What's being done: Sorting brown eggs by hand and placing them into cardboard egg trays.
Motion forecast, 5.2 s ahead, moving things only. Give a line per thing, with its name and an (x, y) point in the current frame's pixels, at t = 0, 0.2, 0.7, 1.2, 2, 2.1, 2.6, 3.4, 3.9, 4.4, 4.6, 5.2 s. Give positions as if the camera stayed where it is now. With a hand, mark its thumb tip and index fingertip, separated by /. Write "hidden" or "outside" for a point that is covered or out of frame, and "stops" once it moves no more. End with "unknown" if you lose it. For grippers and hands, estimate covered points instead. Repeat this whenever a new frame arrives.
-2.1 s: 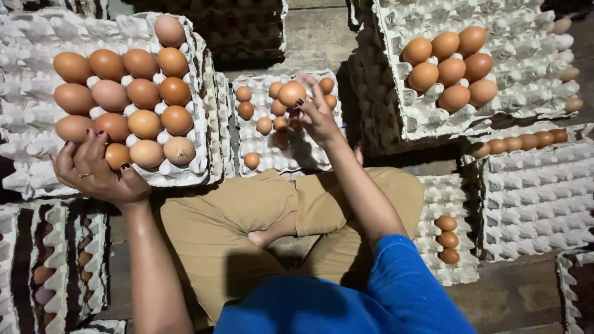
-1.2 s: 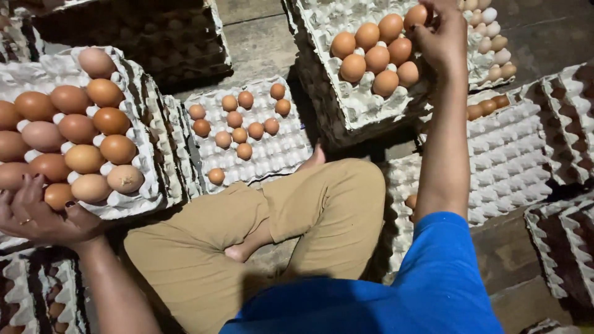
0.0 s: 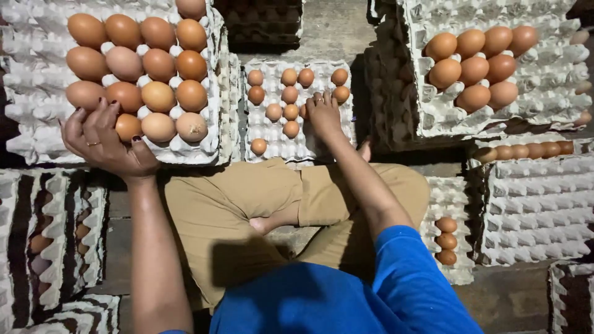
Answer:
brown egg: (304, 110) (305, 104) (328, 123) (543, 51) (526, 51) (534, 61) stops
brown egg: (291, 129) (291, 129) (291, 129) (291, 129) (291, 129) (291, 129) (291, 129) (302, 122) (299, 125) (354, 149) (462, 145) (529, 81)
brown egg: (259, 147) (259, 147) (259, 147) (259, 147) (259, 147) (259, 147) (259, 147) (268, 134) (274, 125) (278, 124) (306, 118) (455, 93)
left hand: (139, 133)/(121, 101) (137, 134)/(120, 102) (137, 134)/(120, 104) (140, 128)/(123, 97) (141, 123)/(122, 95) (136, 121)/(120, 94) (272, 160)/(274, 151) (271, 138)/(265, 126) (276, 138)/(273, 109) (275, 127)/(274, 116) (303, 121)/(301, 104) (449, 104)/(455, 76)
right hand: (310, 110)/(312, 100) (304, 114)/(308, 95) (337, 126)/(333, 108) (524, 69)/(563, 41) (525, 74)/(535, 46) (534, 80)/(547, 44) (310, 131)/(307, 112) (298, 125)/(307, 107) (304, 130)/(298, 110) (364, 160)/(364, 134) (467, 162)/(479, 137) (524, 97)/(542, 73)

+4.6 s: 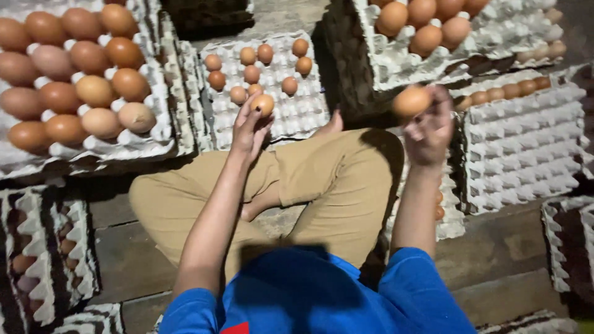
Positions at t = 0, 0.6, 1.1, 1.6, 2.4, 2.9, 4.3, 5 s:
brown egg: (411, 101) (464, 26) (464, 25) (465, 35) stops
brown egg: (263, 105) (390, 50) (390, 47) (383, 61) stops
light brown egg: (248, 56) (248, 56) (248, 56) (248, 56) (253, 62) (248, 66) (494, 22) (479, 6)
left hand: (261, 108)/(257, 92) (391, 63)/(389, 33) (390, 57)/(381, 30) (255, 109)/(242, 88) (263, 73)/(249, 58) (244, 68)/(244, 59) (276, 160)/(265, 141) (279, 156)/(273, 142)
right hand: (419, 116)/(428, 90) (465, 43)/(474, 15) (467, 49)/(477, 13) (324, 108)/(322, 100) (276, 67)/(269, 50) (276, 65)/(277, 40) (483, 43)/(506, 23) outside

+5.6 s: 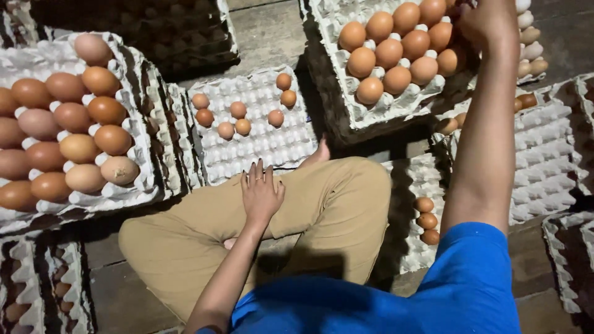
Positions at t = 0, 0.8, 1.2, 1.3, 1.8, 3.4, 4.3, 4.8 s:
orange-brown egg: (289, 98) (288, 100) (245, 98) (226, 92) (71, 61) stops
dark brown egg: (204, 117) (204, 117) (204, 117) (204, 117) (204, 117) (210, 121) (75, 55) hidden
left hand: (280, 184)/(268, 167) (283, 187)/(274, 175) (283, 185)/(273, 174) (283, 185)/(272, 175) (292, 188)/(281, 177) (291, 188)/(287, 182) (293, 188)/(282, 179) (286, 184)/(278, 178)
right hand: (465, 2)/outside (284, 104)/(287, 94) (250, 100)/(243, 81) (232, 92)/(222, 70) (89, 67)/(76, 52) (220, 130)/(215, 111) (82, 68)/(70, 45) unknown

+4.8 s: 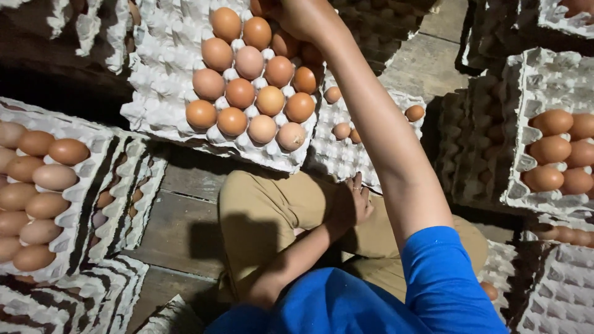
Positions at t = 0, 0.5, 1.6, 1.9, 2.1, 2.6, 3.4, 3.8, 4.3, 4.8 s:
pale brown egg: (342, 131) (342, 131) (340, 123) (333, 131) (318, 129) (353, 146) outside outside outside outside
light brown egg: (355, 135) (355, 135) hidden hidden hidden hidden hidden hidden (384, 161) (440, 213)
pinkish brown egg: (364, 114) (364, 114) (364, 114) (364, 114) (364, 114) (364, 114) (364, 114) (368, 108) (407, 142) (424, 171)
left hand: (368, 201)/(363, 191) (356, 198)/(355, 189) (361, 199)/(356, 188) (363, 197)/(358, 185) (365, 196)/(360, 183) (372, 194)/(363, 178) (365, 120)/(348, 103) (361, 113)/(345, 104) (384, 136)/(391, 133) (411, 166)/(412, 155)

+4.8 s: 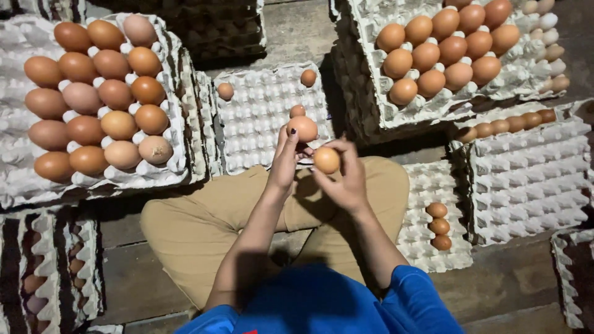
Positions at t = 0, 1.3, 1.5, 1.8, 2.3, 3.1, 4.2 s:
light brown egg: (326, 160) (505, 63) stops
pinkish brown egg: (302, 129) (368, 135) (370, 131) hidden hidden outside outside
brown egg: (297, 111) (297, 111) (297, 111) (297, 111) (297, 111) (293, 119) (330, 117)
pale brown egg: (225, 91) (225, 91) (225, 91) (225, 91) (225, 91) (226, 90) (261, 124)
left hand: (295, 130)/(299, 120) (367, 155)/(361, 121) (355, 155)/(356, 117) (298, 160)/(287, 129) (256, 152)/(243, 133) (238, 95)/(222, 83) (247, 123)/(262, 106)
right hand: (312, 171)/(327, 145) (366, 151)/(375, 124) (350, 147)/(366, 118) (475, 12)/outside (446, 18)/outside (291, 121)/(300, 112) (330, 137)/(333, 105)

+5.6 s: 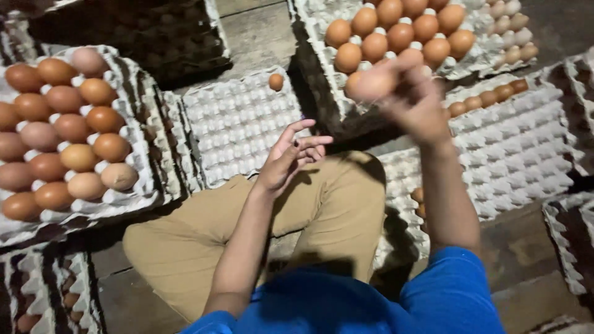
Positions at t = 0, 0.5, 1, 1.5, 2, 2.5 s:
pale brown egg: (376, 83) (473, 27) stops
brown egg: (276, 82) (276, 82) (274, 80) (265, 88) (319, 152) (471, 52)
left hand: (296, 146)/(311, 123) (266, 110)/(272, 103) (273, 95)/(272, 72) (256, 94)/(257, 87) (309, 160)/(317, 128) (249, 161)/(230, 141)
right hand: (382, 101)/(388, 68) (477, 42)/(482, 13) (440, 112)/(470, 101) (343, 159)/(344, 148) (310, 169)/(324, 146) (466, 58)/(486, 52)

